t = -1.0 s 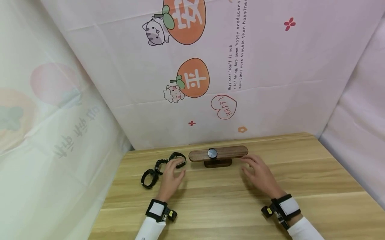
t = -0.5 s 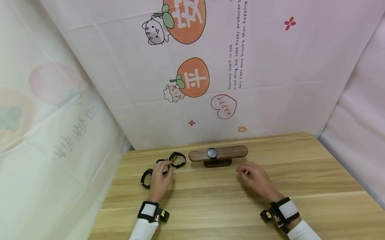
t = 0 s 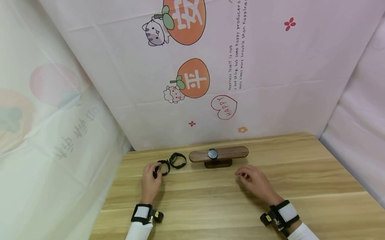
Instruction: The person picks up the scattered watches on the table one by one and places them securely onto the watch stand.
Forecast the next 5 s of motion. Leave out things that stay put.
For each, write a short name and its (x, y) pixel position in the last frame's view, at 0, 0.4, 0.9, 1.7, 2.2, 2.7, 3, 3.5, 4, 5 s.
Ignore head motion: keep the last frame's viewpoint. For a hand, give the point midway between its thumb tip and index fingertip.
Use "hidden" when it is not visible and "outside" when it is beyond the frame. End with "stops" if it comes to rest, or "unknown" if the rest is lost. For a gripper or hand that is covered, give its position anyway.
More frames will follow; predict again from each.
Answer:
chunky black digital watch: (150, 179) (150, 178) (151, 177) (155, 182) (161, 183) (170, 183) (176, 183) (185, 183) (196, 183) (212, 183)
left hand: (164, 167) (155, 168) (151, 170) (154, 176) (161, 177) (169, 177) (175, 177) (185, 177) (194, 178) (208, 179)
right hand: (241, 176) (240, 177) (239, 179) (238, 179) (238, 179) (237, 179) (237, 180) (236, 180) (234, 180) (225, 176)

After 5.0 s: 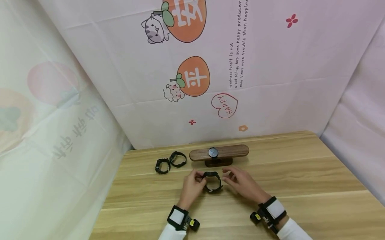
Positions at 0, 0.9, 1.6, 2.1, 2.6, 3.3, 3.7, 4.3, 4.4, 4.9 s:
chunky black digital watch: (212, 182) (218, 178) (218, 173) (219, 171) (221, 171) (220, 173) (219, 174) stops
left hand: (209, 178) (215, 175) (218, 173) (218, 171) (222, 175) stops

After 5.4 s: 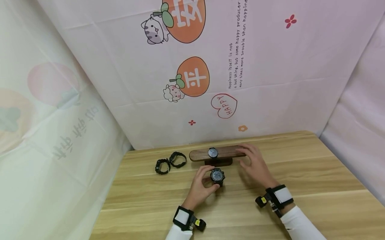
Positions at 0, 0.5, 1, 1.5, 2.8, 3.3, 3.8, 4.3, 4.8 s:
chunky black digital watch: (217, 176) (217, 177) (212, 175) (205, 171) (191, 167) (189, 164) (188, 162) (188, 160) (188, 158)
left hand: (221, 176) (220, 177) (216, 175) (209, 171) (195, 167) (193, 163) (192, 161) (192, 160) (192, 157)

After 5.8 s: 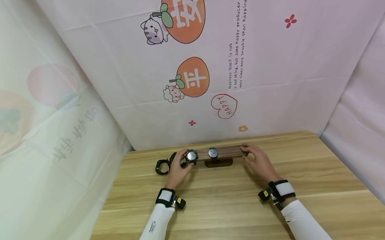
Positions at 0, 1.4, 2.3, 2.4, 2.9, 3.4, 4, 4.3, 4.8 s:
chunky black digital watch: (191, 157) (195, 156) (199, 155) stops
left hand: (195, 156) (199, 155) (202, 155) (202, 155) (204, 154) (205, 154) (205, 154) (205, 155) (202, 156)

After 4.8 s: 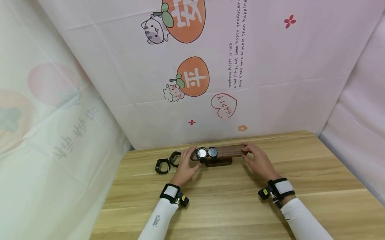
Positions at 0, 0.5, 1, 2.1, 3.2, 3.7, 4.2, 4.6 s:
left hand: (202, 155) (197, 157) (191, 160) (170, 164) (161, 165) (162, 167) stops
right hand: (246, 154) (247, 153) (247, 153) (250, 158) (252, 168) stops

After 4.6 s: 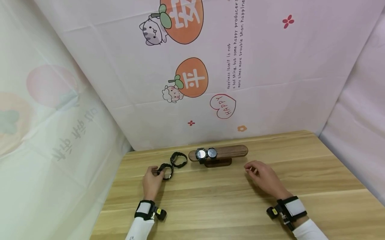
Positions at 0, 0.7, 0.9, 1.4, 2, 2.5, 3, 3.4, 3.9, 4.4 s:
black wristwatch: (165, 171) (176, 176) (180, 177) (187, 178) (194, 178) (200, 178) (207, 179) (213, 179) (219, 180) (221, 181)
left hand: (164, 169) (175, 172) (178, 173) (185, 174) (193, 174) (198, 174) (206, 174) (211, 175) (216, 175) (219, 175)
right hand: (249, 170) (248, 171) (248, 171) (246, 171) (243, 171) (241, 172) (236, 174) (233, 175) (230, 175) (229, 177)

